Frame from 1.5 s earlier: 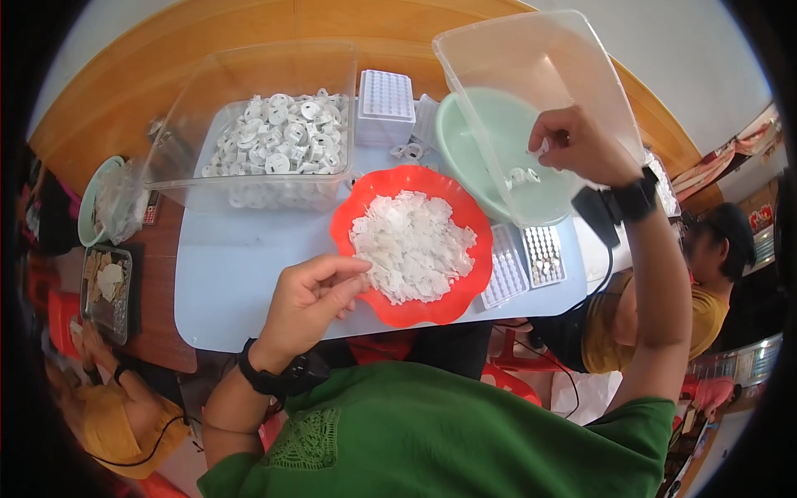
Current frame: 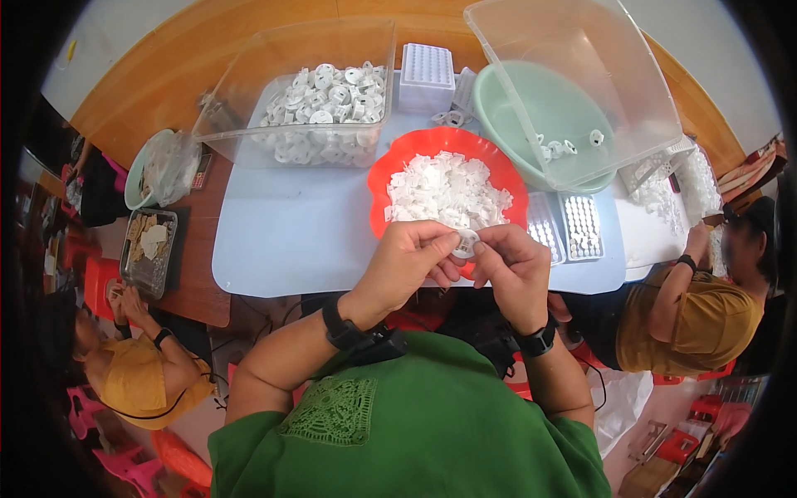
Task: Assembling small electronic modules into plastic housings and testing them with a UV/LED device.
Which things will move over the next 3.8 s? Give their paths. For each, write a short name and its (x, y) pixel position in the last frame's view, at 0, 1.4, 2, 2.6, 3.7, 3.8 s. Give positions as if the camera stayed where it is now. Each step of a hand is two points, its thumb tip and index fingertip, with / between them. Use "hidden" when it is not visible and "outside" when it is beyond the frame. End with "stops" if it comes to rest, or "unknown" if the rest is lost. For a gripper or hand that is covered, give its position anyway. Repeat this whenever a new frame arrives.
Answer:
white round plastic housing: (464, 243) (459, 245) (472, 258) (465, 263) (464, 253) (466, 253)
silver button cell: hidden hidden (483, 258) hidden (462, 256) (464, 257)
left hand: (453, 238)/(465, 243) (447, 243)/(460, 227) (461, 254)/(476, 240) (454, 262)/(466, 249) (454, 246)/(463, 235) (455, 247)/(464, 235)
right hand: (477, 247)/(473, 242) (585, 249)/(588, 250) (495, 265)/(502, 260) (475, 278)/(476, 271) (573, 256)/(574, 256) (574, 256)/(575, 256)

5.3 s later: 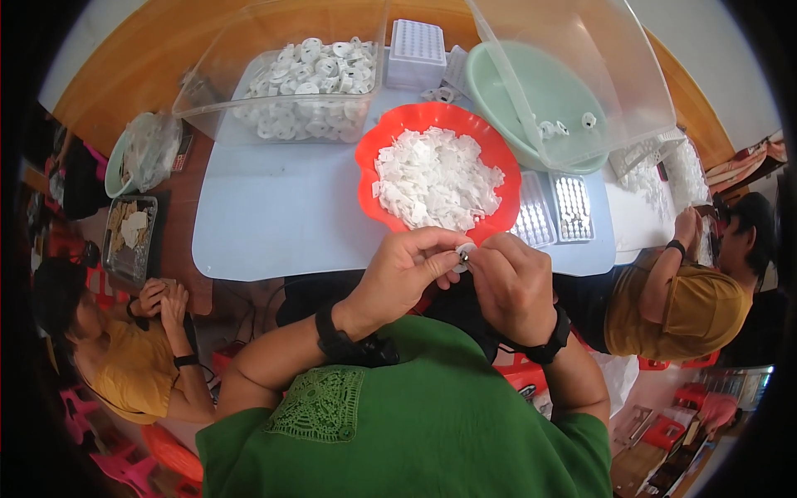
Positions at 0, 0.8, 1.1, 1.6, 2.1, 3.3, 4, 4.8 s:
white round plastic housing: (464, 256) (468, 251) (469, 253) (470, 254) (468, 257) (399, 215) (381, 212) (393, 219)
left hand: (458, 258)/(472, 245) (460, 244)/(470, 238) (464, 252)/(473, 244) (463, 252)/(474, 239) (464, 266)/(468, 225) (388, 216)/(400, 199) (363, 211)/(382, 201) (377, 213)/(398, 205)
right hand: (479, 264)/(483, 263) (480, 256)/(483, 251) (474, 257)/(482, 253) (474, 258)/(484, 241) (474, 269)/(482, 245) (486, 210)/(485, 193) (451, 202)/(443, 192) (469, 180)/(468, 178)

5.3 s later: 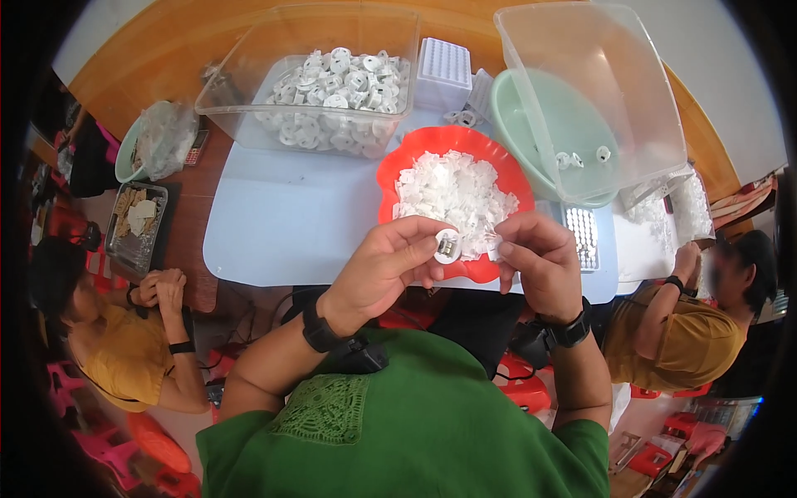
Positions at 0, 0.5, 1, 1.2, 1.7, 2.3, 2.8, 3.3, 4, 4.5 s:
white round plastic housing: (447, 247) (460, 249) (468, 250) (467, 252) (466, 259) (464, 261) (471, 262) (466, 268) (475, 267) (479, 265)
small white plastic cover: (494, 248) (504, 255) (483, 252) (476, 256) (465, 268) (460, 268) (470, 269) hidden hidden hidden
left hand: (431, 240)/(450, 232) (445, 243)/(464, 235) (454, 240)/(472, 236) (453, 244)/(472, 238) (451, 251)/(472, 240) (455, 252)/(472, 241) (459, 259)/(477, 239) (456, 268)/(473, 252) (464, 271)/(483, 251) (470, 270)/(486, 248)
right hand: (505, 250)/(497, 232) (511, 253)/(511, 242) (493, 259)/(488, 240) (493, 259)/(486, 247) (489, 269)/(475, 255) (481, 269)/(475, 257) (477, 270)/(486, 257) (467, 276)/(478, 266) (479, 272)/(484, 265) (481, 273)/(484, 260)

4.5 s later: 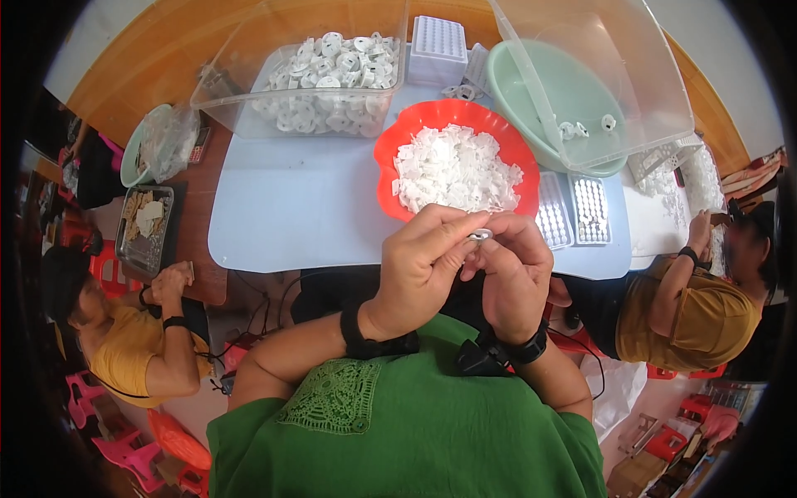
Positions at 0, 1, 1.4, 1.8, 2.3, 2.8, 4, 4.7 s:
white round plastic housing: (582, 129) (582, 129) (582, 129) (587, 130) (561, 150) (508, 189) (452, 225) (452, 215)
left hand: (471, 241)/(487, 216) (457, 233)/(473, 208) (305, 32)/(317, 33) (410, 186)/(425, 174) (399, 211)/(416, 201) (472, 227)/(482, 182) (440, 215)/(462, 203) (446, 213)/(458, 192)
right hand: (484, 244)/(486, 230) (482, 243)/(486, 217) (593, 214)/(591, 203) (598, 139)/(592, 140) (593, 127)/(592, 120) (525, 203)/(529, 181) (586, 241)/(586, 240) (592, 235)/(591, 232)

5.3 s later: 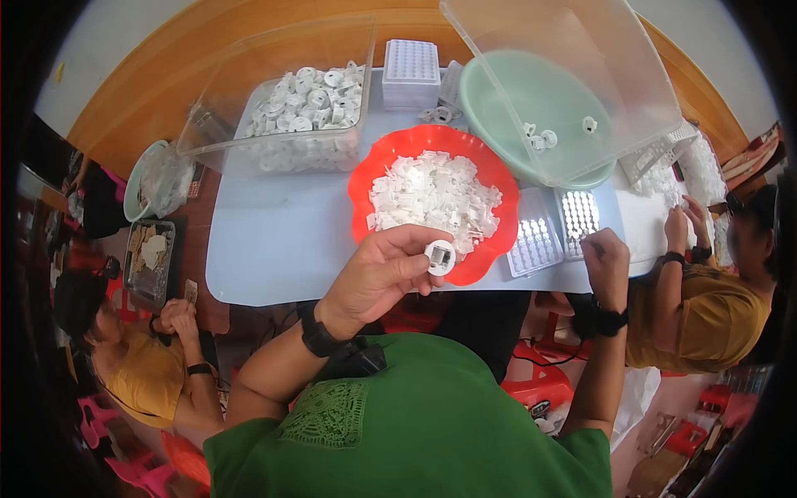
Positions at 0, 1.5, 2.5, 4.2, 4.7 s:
white round plastic housing: (440, 258) (439, 276) (447, 262) (437, 258) (444, 263)
silver button cell: hidden (441, 281) hidden (433, 259) (439, 265)
left hand: (423, 259)/(444, 236) (438, 283)/(454, 258) (441, 271)/(452, 245) (423, 259)/(440, 241) (430, 266)/(450, 245)
right hand: (587, 244)/(590, 244) (459, 288)/(456, 276) (461, 296)/(455, 276) (587, 239)/(587, 235) (590, 240)/(592, 240)

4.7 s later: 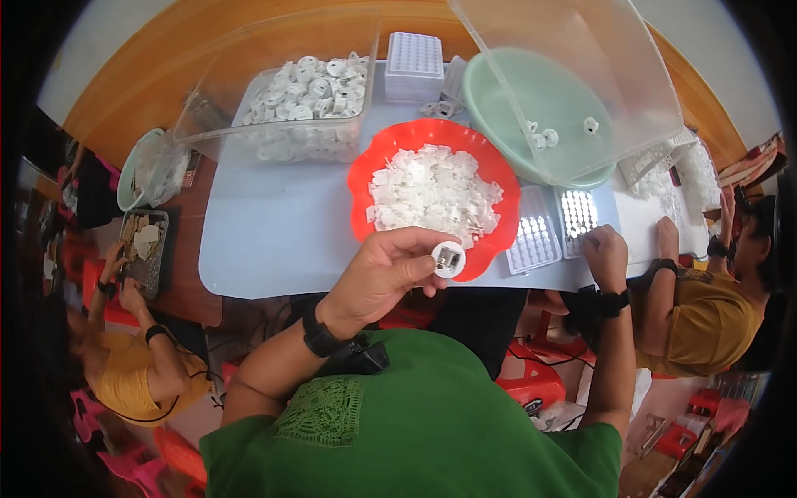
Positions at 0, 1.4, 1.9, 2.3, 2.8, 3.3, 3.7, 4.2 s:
white round plastic housing: (447, 259) (461, 270) (456, 274) (455, 277) (456, 277) (456, 281) (453, 286) (459, 289)
silver button cell: hidden (465, 270) (459, 282) (455, 290) (455, 292) (456, 295) (456, 297) (458, 290)
left hand: (433, 261)/(453, 241) (450, 277)/(466, 253) (451, 281)/(464, 261) (451, 284)/(466, 264) (451, 283)/(462, 264) (453, 289)/(463, 266) stops
right hand: (588, 241)/(590, 241) (480, 282)/(480, 271) (473, 289)/(469, 280) (470, 290)/(472, 286) (467, 286)/(471, 281) (469, 289)/(476, 289) (466, 294)/(476, 294) (474, 293)/(482, 283)

